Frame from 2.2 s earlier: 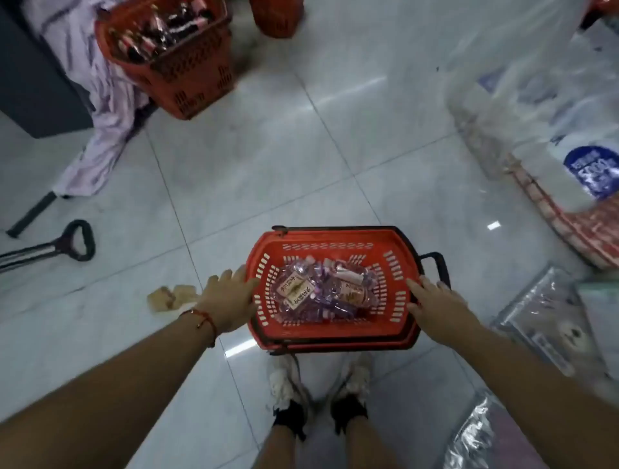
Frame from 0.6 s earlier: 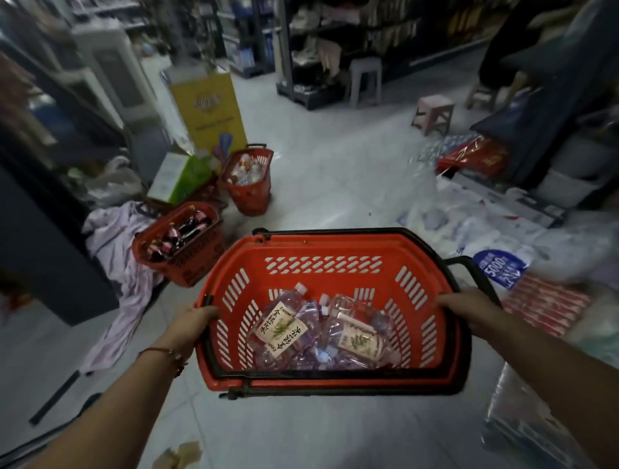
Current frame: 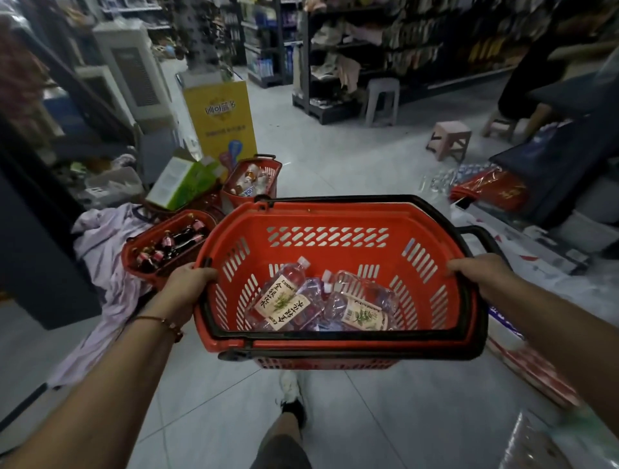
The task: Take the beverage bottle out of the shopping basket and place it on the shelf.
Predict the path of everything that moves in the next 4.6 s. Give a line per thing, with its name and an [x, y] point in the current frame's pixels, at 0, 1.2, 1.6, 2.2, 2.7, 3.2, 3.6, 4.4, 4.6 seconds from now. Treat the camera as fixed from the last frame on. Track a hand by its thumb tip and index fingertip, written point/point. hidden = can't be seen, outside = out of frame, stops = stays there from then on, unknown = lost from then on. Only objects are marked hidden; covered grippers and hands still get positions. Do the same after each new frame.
red shopping basket: [339, 280] [341, 124] [348, 99] [363, 78] [402, 74] [425, 67] [451, 64] [489, 74] [481, 77]
left hand: [219, 279]/[221, 272] [293, 119]/[290, 120] [307, 95]/[305, 96] [333, 66]/[330, 71] [375, 62]/[372, 67] [404, 57]/[402, 60] [434, 52]/[432, 56] [495, 63]/[496, 64] [499, 67]/[501, 72]
right hand: [444, 274]/[448, 269] [388, 121]/[390, 121] [388, 95]/[390, 92] [398, 79]/[400, 78] [432, 75]/[437, 78] [451, 69]/[454, 71] [473, 69]/[476, 71] [485, 79]/[486, 84] [465, 80]/[465, 84]

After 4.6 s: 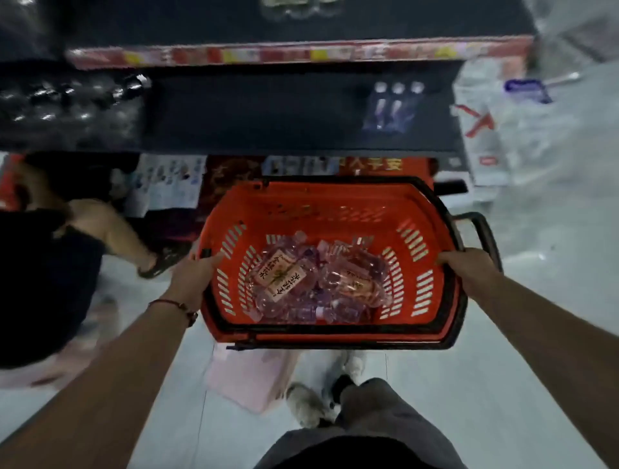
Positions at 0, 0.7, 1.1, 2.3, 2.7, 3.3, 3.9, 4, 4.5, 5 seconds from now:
red shopping basket: [331, 263] [503, 346] [476, 366] [399, 393] stops
clear bottle with cream floral label: [274, 264] [274, 264] [274, 264] [274, 264] [274, 264] [274, 264] [409, 350] [412, 348] [411, 336] [371, 302]
clear bottle with cream floral label: [284, 284] [284, 284] [284, 284] [284, 284] [284, 284] [284, 284] [395, 353] [393, 355] [357, 379] [306, 338]
left hand: [230, 252]/[223, 251] [436, 254]/[432, 252] [455, 281]/[457, 280] [402, 318]/[397, 316] [405, 325]/[420, 311] [395, 353]/[418, 345] [401, 352]/[413, 343] [401, 354]/[413, 340] [413, 345]/[418, 335] [374, 302]/[377, 316]
right hand: [436, 264]/[438, 259] [593, 455]/[595, 459] [504, 466]/outside [399, 468]/outside [403, 461]/outside [382, 366]/[398, 353] [387, 366]/[402, 358] [381, 371]/[400, 362] [400, 391]/[432, 393] [363, 332]/[395, 357]

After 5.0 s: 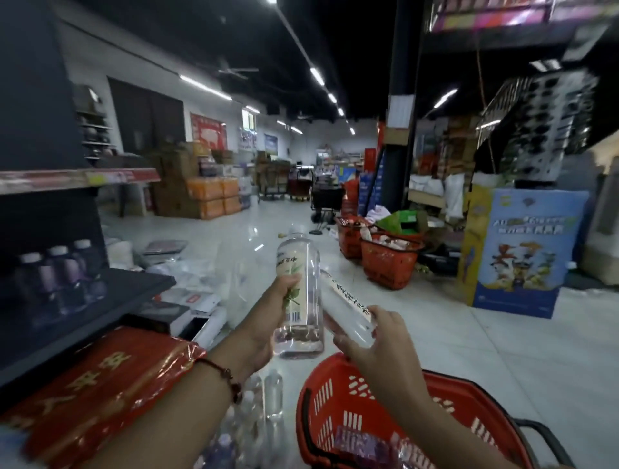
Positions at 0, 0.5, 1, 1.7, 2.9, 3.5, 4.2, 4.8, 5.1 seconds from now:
clear bottle with cream floral label: [298, 292] [116, 269] outside hidden hidden hidden outside outside outside
clear bottle with cream floral label: [346, 308] [182, 284] outside outside outside outside stops
left hand: [301, 277]/[317, 294] [89, 230]/[130, 259] outside unknown
right hand: [335, 332]/[367, 301] [179, 300]/[194, 282] outside outside outside outside outside outside outside

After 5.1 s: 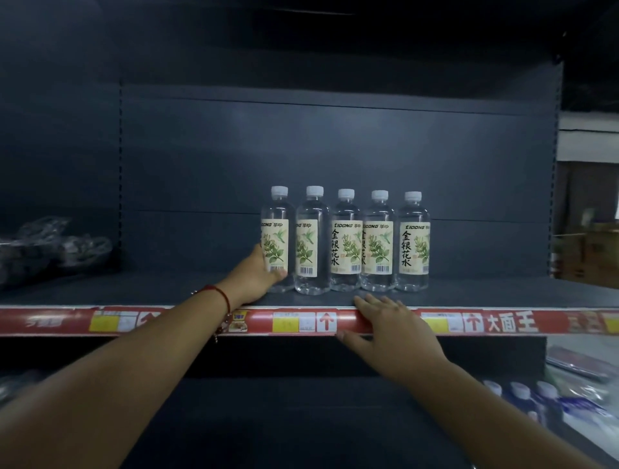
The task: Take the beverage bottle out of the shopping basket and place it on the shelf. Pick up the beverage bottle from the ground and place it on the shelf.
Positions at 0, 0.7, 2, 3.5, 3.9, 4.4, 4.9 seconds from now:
left hand: [287, 271]/[276, 251] [373, 390]/[352, 326] unknown
right hand: [336, 327]/[352, 288] [410, 420]/[418, 349] unknown

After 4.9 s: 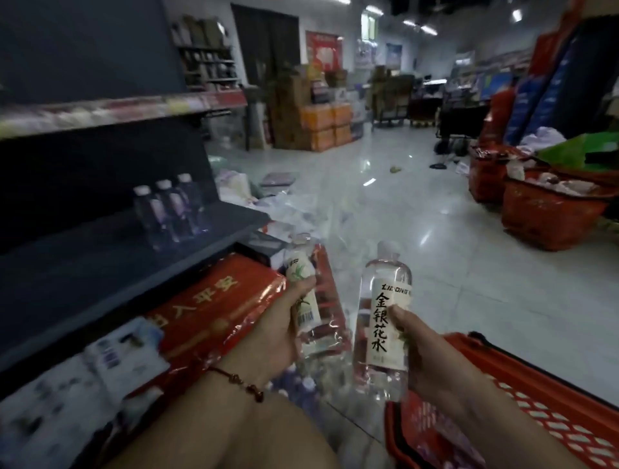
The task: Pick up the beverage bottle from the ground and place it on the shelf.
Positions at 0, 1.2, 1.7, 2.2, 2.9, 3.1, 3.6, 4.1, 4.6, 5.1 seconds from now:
clear bottle with cream floral label: [313, 298] hidden outside outside outside stops
clear bottle with cream floral label: [385, 321] outside outside outside outside outside outside hidden outside hidden
right hand: [386, 310]/[366, 316] outside outside outside outside outside outside outside outside outside

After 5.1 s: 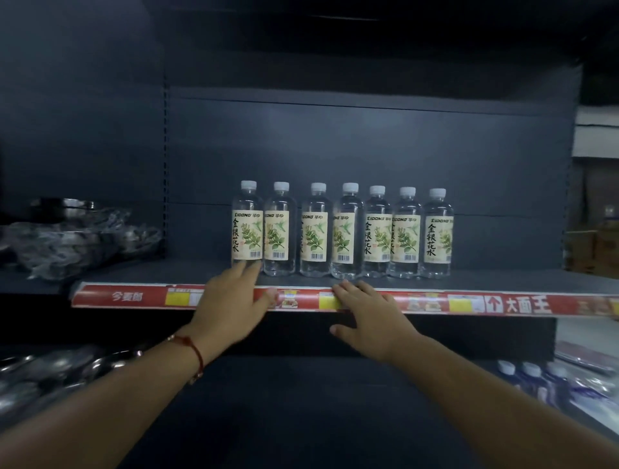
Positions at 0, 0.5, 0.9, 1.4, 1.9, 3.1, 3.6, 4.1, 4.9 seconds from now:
left hand: [277, 286]/[260, 257] outside unknown
right hand: [329, 323]/[332, 277] outside unknown

